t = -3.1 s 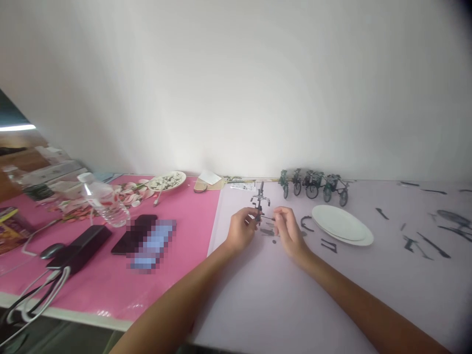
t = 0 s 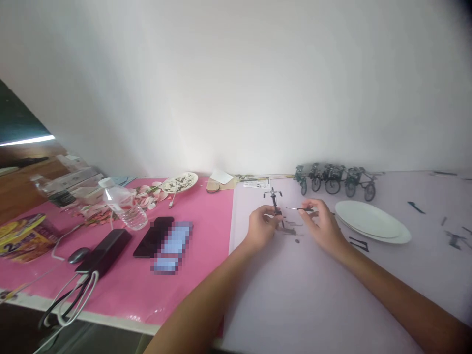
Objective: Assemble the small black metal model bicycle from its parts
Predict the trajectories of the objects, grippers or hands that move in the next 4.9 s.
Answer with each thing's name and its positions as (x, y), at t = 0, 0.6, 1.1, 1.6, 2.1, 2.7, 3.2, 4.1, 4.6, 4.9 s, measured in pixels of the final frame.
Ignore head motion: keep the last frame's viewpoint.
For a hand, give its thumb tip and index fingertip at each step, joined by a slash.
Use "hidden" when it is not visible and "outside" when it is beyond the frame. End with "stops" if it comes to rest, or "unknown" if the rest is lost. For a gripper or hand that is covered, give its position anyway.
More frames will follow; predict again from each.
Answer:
small black model bicycle: (276, 206) (267, 209) (261, 206) (261, 208) (262, 208) (262, 209) (270, 210) (274, 212) (274, 213) (270, 214)
small thin screwdriver: (301, 209) (299, 219) (312, 220) stops
small thin metal bicycle part: (289, 231) (289, 231) (289, 231) (289, 231) (287, 229) (285, 219) (283, 218) (284, 224) hidden hidden
left hand: (283, 215)/(280, 211) (274, 209)/(270, 204) (267, 203)/(260, 202) (268, 204)/(261, 201) (268, 206)/(262, 202) (272, 209)/(265, 206) (279, 219)/(275, 215) (280, 225)/(279, 220) (280, 222)/(279, 221) (277, 217)/(273, 217)
right hand: (301, 210)/(302, 204) (302, 216)/(294, 216) (280, 236)/(272, 232) (296, 218)/(289, 221) (289, 230)/(288, 231) (292, 222)/(290, 221) (291, 221)/(288, 222) (288, 225)/(285, 226) (285, 226)/(284, 216) (312, 213)/(311, 201)

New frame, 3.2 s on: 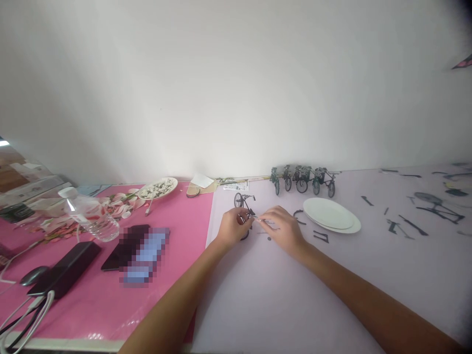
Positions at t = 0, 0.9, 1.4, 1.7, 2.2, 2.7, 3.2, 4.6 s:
small black model bicycle: (245, 210) (249, 212) (249, 213) (245, 214) (242, 213) (241, 211) (245, 208) (265, 212)
curved black model fender: (296, 214) (296, 214) (296, 214) (290, 212) (281, 208) (264, 210) (260, 221) hidden
left hand: (253, 218)/(250, 214) (254, 224)/(254, 219) (253, 221)/(254, 220) (251, 217)/(249, 217) (246, 208)/(243, 211) (242, 206)/(241, 206) (244, 204)/(243, 204) (256, 225)/(264, 218)
right hand: (262, 220)/(259, 221) (259, 223)/(257, 225) (257, 224)/(257, 215) (283, 211)/(282, 200) (292, 212)/(287, 213) (275, 215)/(270, 217) (269, 220)/(265, 221) (266, 212)/(263, 216)

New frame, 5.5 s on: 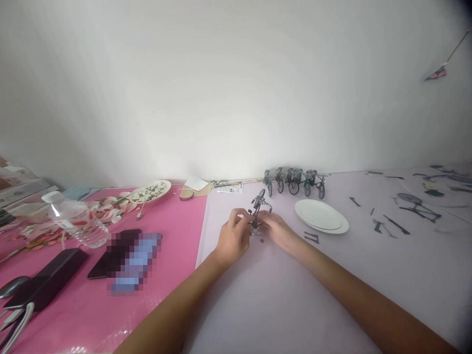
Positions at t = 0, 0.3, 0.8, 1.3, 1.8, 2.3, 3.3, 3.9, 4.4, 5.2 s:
small black model bicycle: (257, 210) (256, 211) (256, 211) (255, 209) (259, 210) (244, 211) (231, 211) (233, 215) (235, 217) (238, 215)
curved black model fender: hidden hidden hidden hidden hidden (255, 223) (265, 203) (251, 228) (244, 222) (244, 225)
left hand: (246, 227)/(255, 220) (246, 227)/(254, 221) (244, 227)/(254, 221) (243, 227)/(253, 222) (248, 229)/(258, 225) (242, 219)/(245, 213) (231, 204)/(230, 206) (236, 209)/(235, 210) (236, 213)/(236, 212) (241, 216)/(241, 213)
right hand: (257, 212)/(256, 218) (255, 214)/(254, 219) (255, 214)/(250, 219) (254, 215)/(252, 215) (254, 217)/(252, 212) (261, 213)/(256, 214) (267, 208)/(264, 208) (251, 224)/(249, 226) (247, 227)/(248, 224) (248, 229)/(243, 226)

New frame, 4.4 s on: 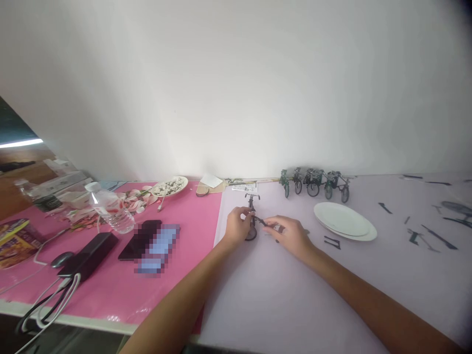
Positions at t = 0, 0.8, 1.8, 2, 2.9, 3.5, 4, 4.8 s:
left hand: (252, 212)/(252, 211) (257, 215)/(257, 212) (264, 216)/(260, 216) (263, 215)/(259, 215) (266, 217)/(261, 218) (265, 217)/(259, 217) (263, 214)/(260, 217) (259, 211)/(259, 212)

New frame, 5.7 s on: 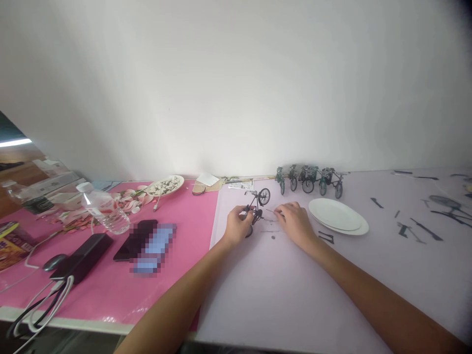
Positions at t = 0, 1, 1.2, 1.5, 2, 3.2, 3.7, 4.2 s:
right hand: (276, 211)/(276, 215) (268, 215)/(265, 214) (268, 215)/(264, 215) (268, 216)/(264, 215) (267, 216)/(263, 214) (268, 215)/(272, 221) stops

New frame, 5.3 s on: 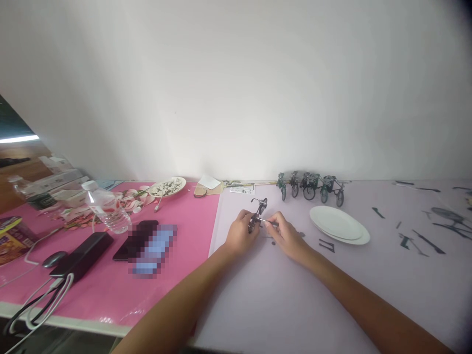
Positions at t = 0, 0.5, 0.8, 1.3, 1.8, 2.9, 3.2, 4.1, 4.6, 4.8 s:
left hand: (257, 224)/(260, 218) (257, 224)/(260, 218) (257, 222)/(259, 217) (253, 212)/(249, 209) (257, 215)/(253, 211) (261, 219)/(258, 215) (262, 220)/(259, 215) (260, 218)/(257, 214) (265, 221)/(262, 217) (265, 222)/(263, 218)
right hand: (267, 223)/(269, 225) (267, 222)/(270, 225) (266, 223)/(267, 224) (275, 219)/(277, 222) (273, 216)/(269, 215) (271, 215)/(266, 215) (271, 216)/(268, 213) (271, 215)/(269, 215) stops

